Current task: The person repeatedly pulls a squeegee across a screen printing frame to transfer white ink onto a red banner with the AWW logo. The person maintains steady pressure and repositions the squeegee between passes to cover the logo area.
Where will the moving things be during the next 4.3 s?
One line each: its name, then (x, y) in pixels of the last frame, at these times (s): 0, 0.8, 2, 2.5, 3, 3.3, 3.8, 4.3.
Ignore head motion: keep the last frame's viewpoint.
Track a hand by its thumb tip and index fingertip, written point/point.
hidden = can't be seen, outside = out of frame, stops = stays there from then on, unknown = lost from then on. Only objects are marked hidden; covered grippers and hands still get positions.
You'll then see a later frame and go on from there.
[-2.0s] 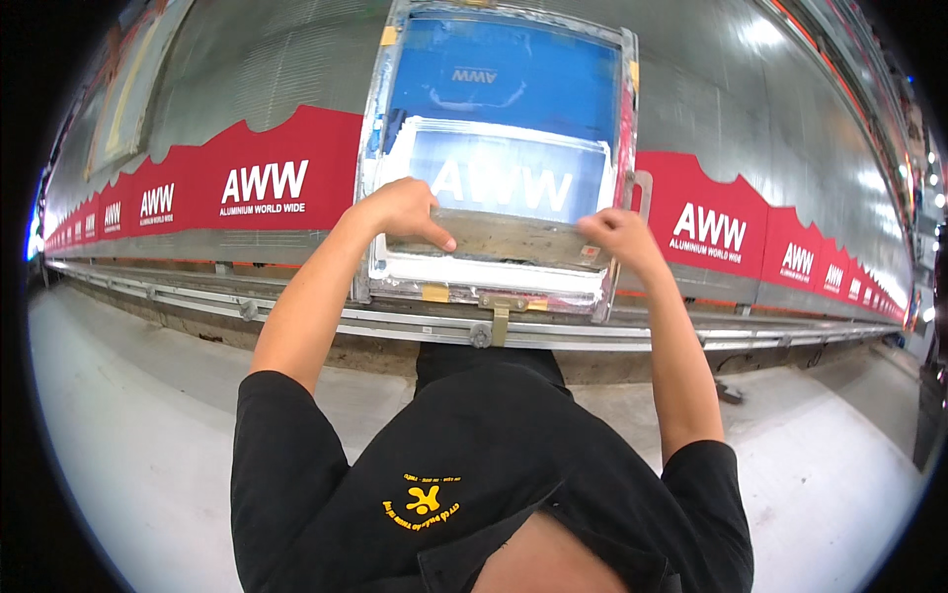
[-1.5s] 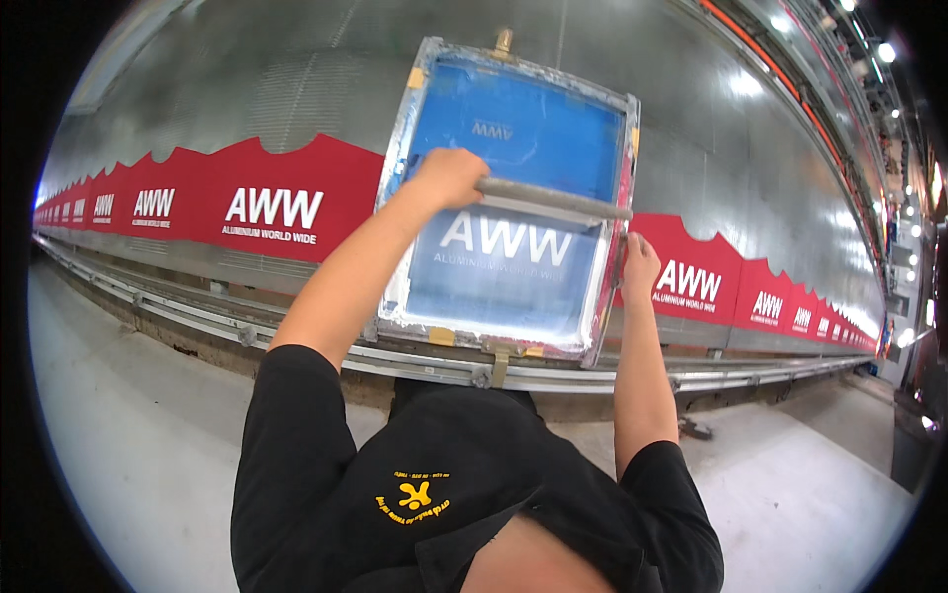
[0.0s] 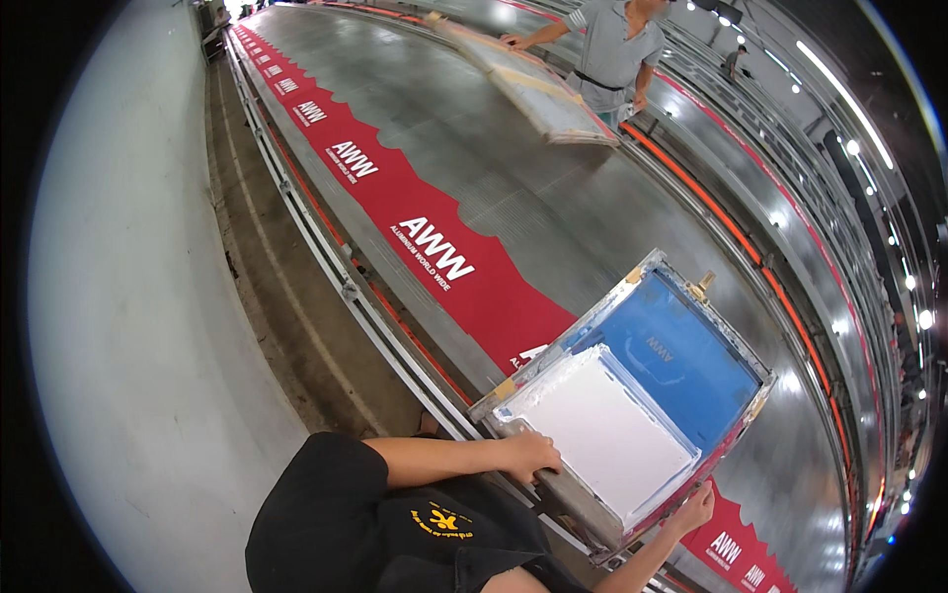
wooden-handled squeegee: (564, 485) (571, 487) (567, 483) (567, 478) (573, 477) (559, 458) (473, 358) (538, 401)
blue mesh screen printing frame: (634, 394) (656, 386) (648, 373) (647, 372) (646, 369) (634, 347) (557, 271) (579, 319)
left hand: (532, 481)/(556, 472) (541, 482)/(564, 472) (536, 482)/(557, 470) (537, 475)/(559, 462) (538, 473)/(563, 461) (523, 458)/(548, 444) (437, 357)/(460, 341) (513, 399)/(525, 381)
right hand: (711, 482)/(703, 481) (723, 493)/(716, 490) (727, 481)/(719, 476) (725, 478)/(716, 473) (730, 472)/(722, 467) (722, 454)/(715, 450) (660, 349)/(668, 350) (666, 386)/(665, 388)

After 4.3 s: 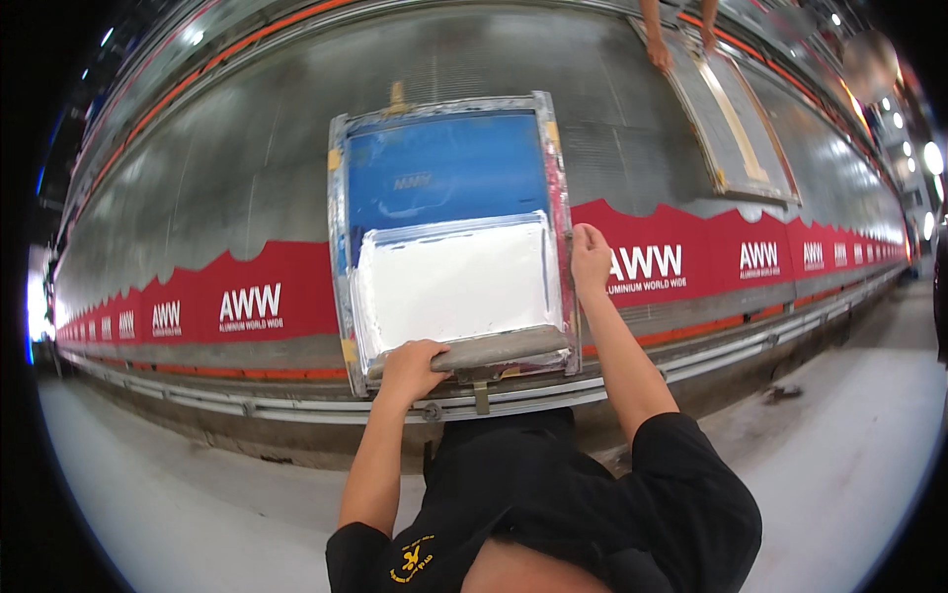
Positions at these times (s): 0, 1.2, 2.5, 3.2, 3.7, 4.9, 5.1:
wooden-handled squeegee: (470, 354) (489, 294) (482, 253) (482, 295) (479, 201) (483, 282) (482, 298)
blue mesh screen printing frame: (452, 234) (480, 226) stops
left hand: (448, 374)/(445, 349) (485, 310)/(458, 293) (447, 263)/(424, 257) (443, 311)/(417, 299) (447, 213)/(425, 205) (452, 285)/(425, 278) (446, 314)/(421, 302)
right hand: (576, 227)/(578, 225) (581, 221)/(594, 213) (528, 253)/(545, 245) (540, 302)/(554, 291) (527, 208)/(548, 202) (536, 281)/(550, 271) (532, 308)/(550, 295)

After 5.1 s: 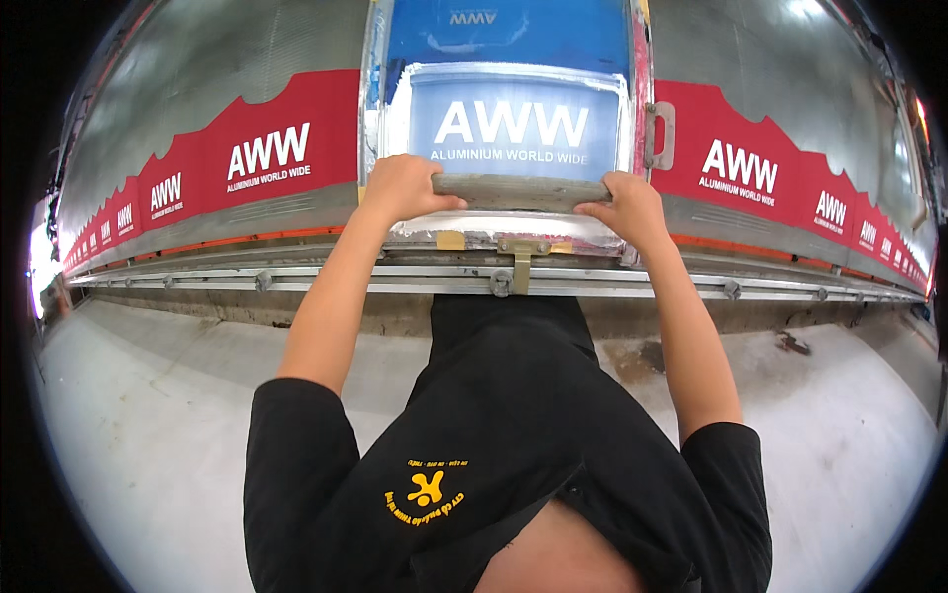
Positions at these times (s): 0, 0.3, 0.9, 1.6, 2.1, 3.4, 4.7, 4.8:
wooden-handled squeegee: (511, 193) (505, 166) (495, 82) (519, 264) (512, 224) (518, 170) (511, 157) (512, 167)
blue mesh screen printing frame: (507, 95) (507, 95) (512, 101) (517, 117) (511, 100) stops
left hand: (459, 214)/(424, 195) (455, 184)/(427, 157) (472, 97)/(463, 81) (463, 275)/(482, 248) (472, 239)/(486, 212) (459, 180)/(436, 165) (458, 163)/(425, 153) (457, 174)/(425, 164)
right hand: (580, 214)/(607, 199) (592, 162)/(610, 154) (646, 106)/(645, 112) (692, 116)/(688, 116) (665, 112)/(664, 111) (595, 180)/(603, 165) (590, 169)/(605, 153) (589, 181)/(603, 164)

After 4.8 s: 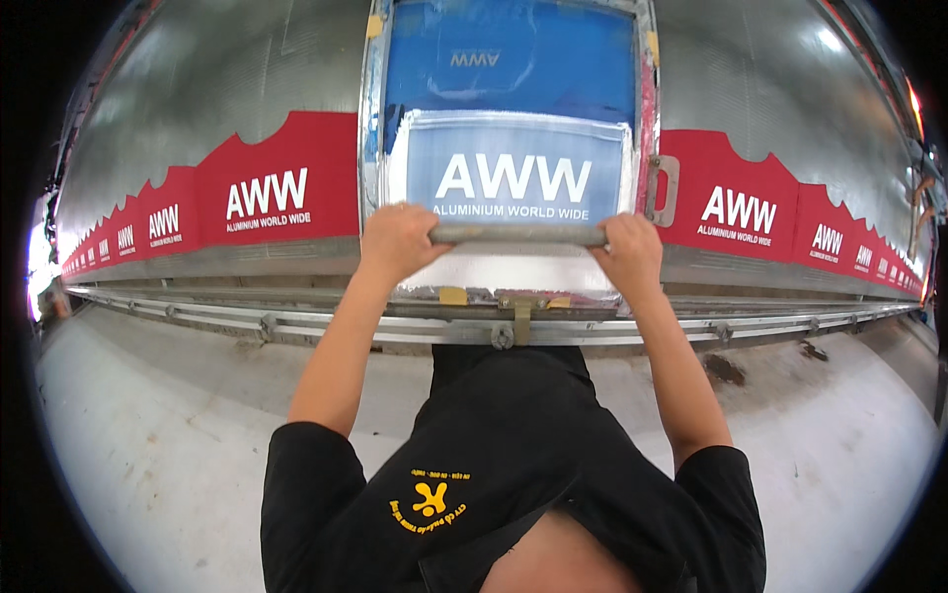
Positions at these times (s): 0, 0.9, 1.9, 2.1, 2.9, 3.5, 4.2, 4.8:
wooden-handled squeegee: (514, 236) (520, 239) (499, 137) (505, 165) (511, 322) (517, 242) (524, 119) (520, 284)
blue mesh screen printing frame: (508, 141) (508, 141) (517, 138) (509, 146) (504, 169) (512, 145) stops
left hand: (459, 243)/(426, 231) (473, 243)/(435, 233) (456, 153)/(451, 139) (461, 188)/(478, 165) (467, 334)/(486, 306) (475, 255)/(486, 230) (471, 132)/(439, 123) (448, 296)/(447, 266)
right hand: (590, 246)/(604, 231) (587, 246)/(612, 236) (656, 169)/(656, 167) (660, 169)/(659, 165) (675, 184)/(672, 178) (662, 166)/(664, 162) (590, 139)/(620, 129) (592, 300)/(599, 283)

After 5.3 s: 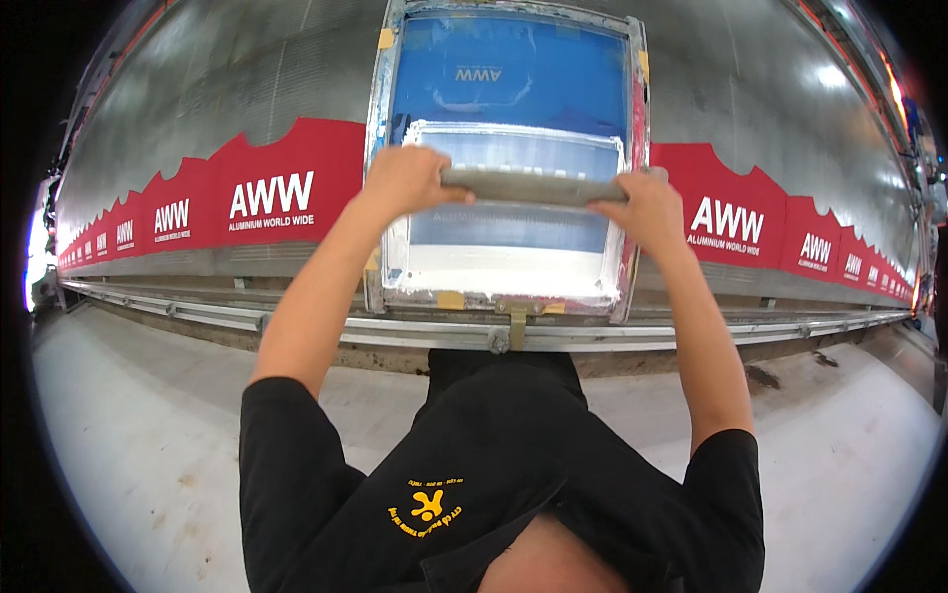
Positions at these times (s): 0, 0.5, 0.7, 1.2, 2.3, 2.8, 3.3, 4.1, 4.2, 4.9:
wooden-handled squeegee: (523, 187) (526, 125) (515, 227) (527, 113) (507, 150) (500, 162) (505, 322) (515, 250) (525, 199) (526, 123)
blue mesh screen printing frame: (507, 153) (507, 153) (507, 153) (507, 153) (507, 153) (504, 149) (507, 181) (509, 153) stops
left hand: (471, 207)/(430, 187) (475, 145)/(442, 132) (462, 227)/(437, 213) (485, 122)/(454, 110) (462, 163)/(434, 147) (463, 180)/(481, 163) (464, 333)/(484, 307) (475, 259)/(488, 234) (490, 213)/(497, 194) (479, 136)/(446, 125)
right hand: (595, 207)/(621, 196) (588, 152)/(614, 143) (579, 237)/(600, 224) (589, 132)/(619, 126) (673, 171)/(673, 180) (655, 161)/(650, 163) (683, 176)/(676, 178) (655, 166)/(656, 163) (656, 167)/(658, 165) (589, 141)/(613, 135)

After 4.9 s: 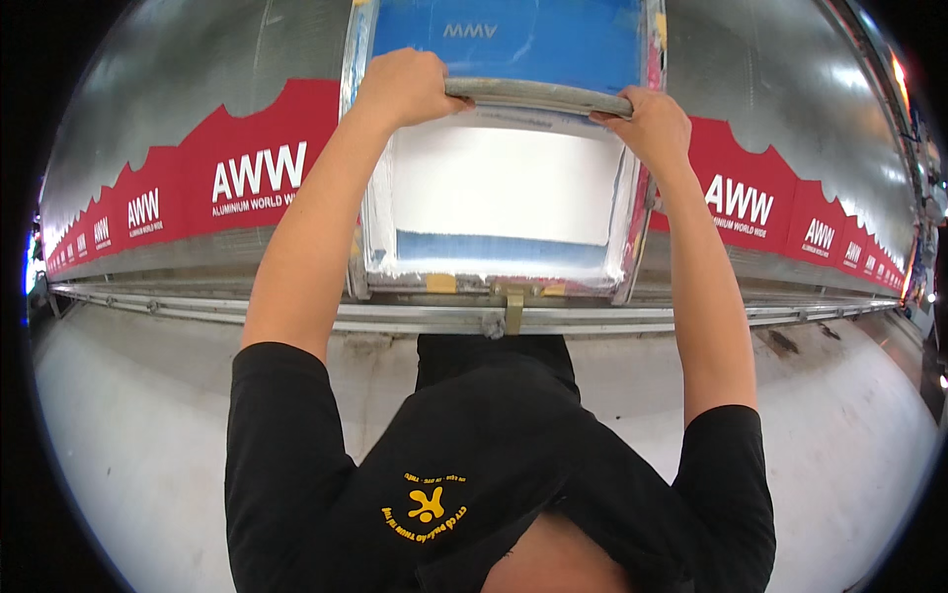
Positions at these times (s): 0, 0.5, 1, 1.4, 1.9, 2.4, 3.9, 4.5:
wooden-handled squeegee: (524, 98) (511, 290) (527, 143) (525, 93) (520, 170) (522, 138) (503, 150) (517, 309)
blue mesh screen printing frame: (505, 117) (505, 117) (505, 117) (505, 117) (505, 117) (505, 117) (505, 125) (502, 147)
left hand: (469, 114)/(429, 102) (434, 303)/(434, 276) (466, 164)/(425, 142) (466, 102)/(434, 88) (456, 186)/(414, 166) (466, 152)/(429, 139) (461, 173)/(475, 147) (466, 326)/(485, 295)
right hand: (598, 121)/(624, 115) (590, 306)/(594, 289) (612, 171)/(640, 162) (601, 118)/(632, 111) (597, 188)/(627, 174) (596, 158)/(626, 150) (676, 149)/(668, 154) (687, 163)/(677, 164)

